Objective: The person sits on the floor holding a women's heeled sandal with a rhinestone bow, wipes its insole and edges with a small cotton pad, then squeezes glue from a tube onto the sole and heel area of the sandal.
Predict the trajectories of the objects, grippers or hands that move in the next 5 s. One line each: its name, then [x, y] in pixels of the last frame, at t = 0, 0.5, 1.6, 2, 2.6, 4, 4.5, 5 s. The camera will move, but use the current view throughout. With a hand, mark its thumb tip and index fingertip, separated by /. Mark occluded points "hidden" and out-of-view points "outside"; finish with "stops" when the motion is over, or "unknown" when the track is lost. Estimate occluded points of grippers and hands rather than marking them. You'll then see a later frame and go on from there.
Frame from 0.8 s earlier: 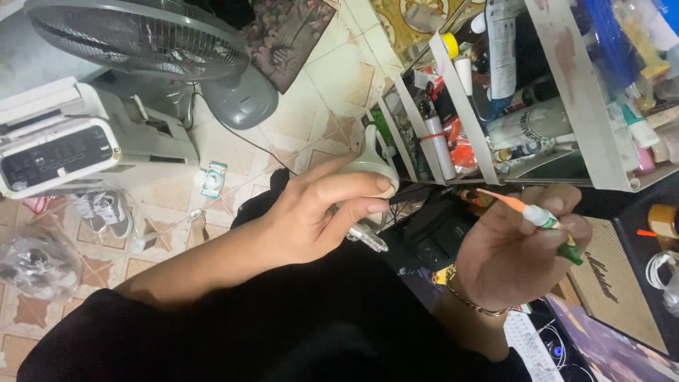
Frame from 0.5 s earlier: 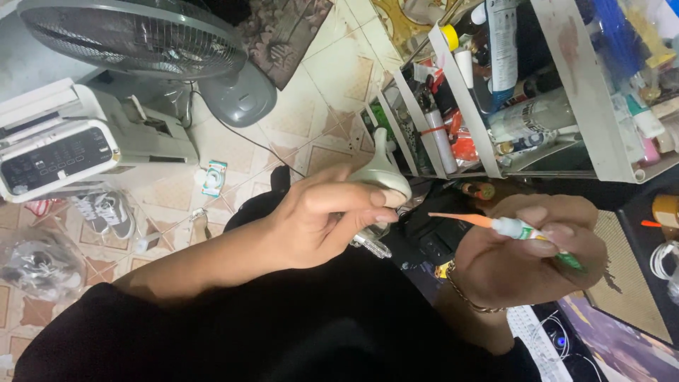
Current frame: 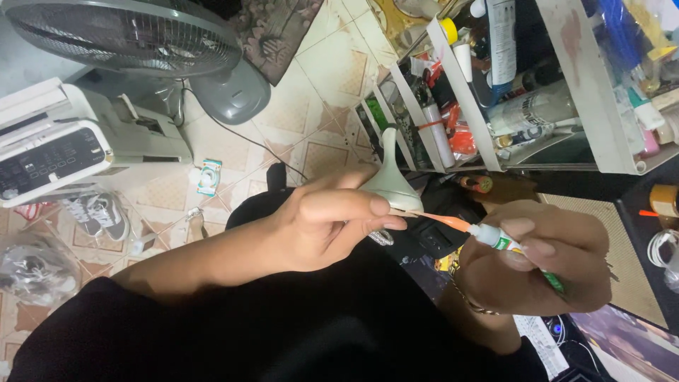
glue tube with orange nozzle: [499, 240] [494, 247] [484, 249] [484, 248] [482, 249] [479, 251] stops
right hand: [514, 231]/[535, 231] [498, 236]/[526, 244] [491, 239]/[516, 250] [482, 245]/[515, 250] [474, 258]/[512, 250] [469, 266]/[508, 256] [466, 264]/[506, 257] [470, 274]/[504, 259]

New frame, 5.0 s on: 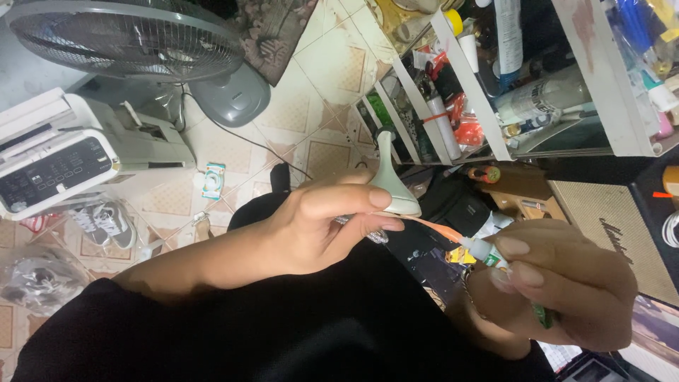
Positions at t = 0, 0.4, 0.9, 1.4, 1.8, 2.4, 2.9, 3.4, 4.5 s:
left hand: [387, 221]/[376, 192] [384, 222]/[373, 194] [382, 226]/[377, 196] [384, 227]/[375, 197] [384, 227]/[369, 192] [384, 228]/[370, 189] [385, 225]/[358, 187] stops
right hand: [480, 274]/[518, 259] [475, 274]/[512, 260] [480, 262]/[520, 261] [479, 265]/[519, 260] [482, 258]/[521, 262] [479, 262]/[523, 266] [477, 263]/[518, 260] [482, 261]/[520, 261] [486, 268]/[522, 262]

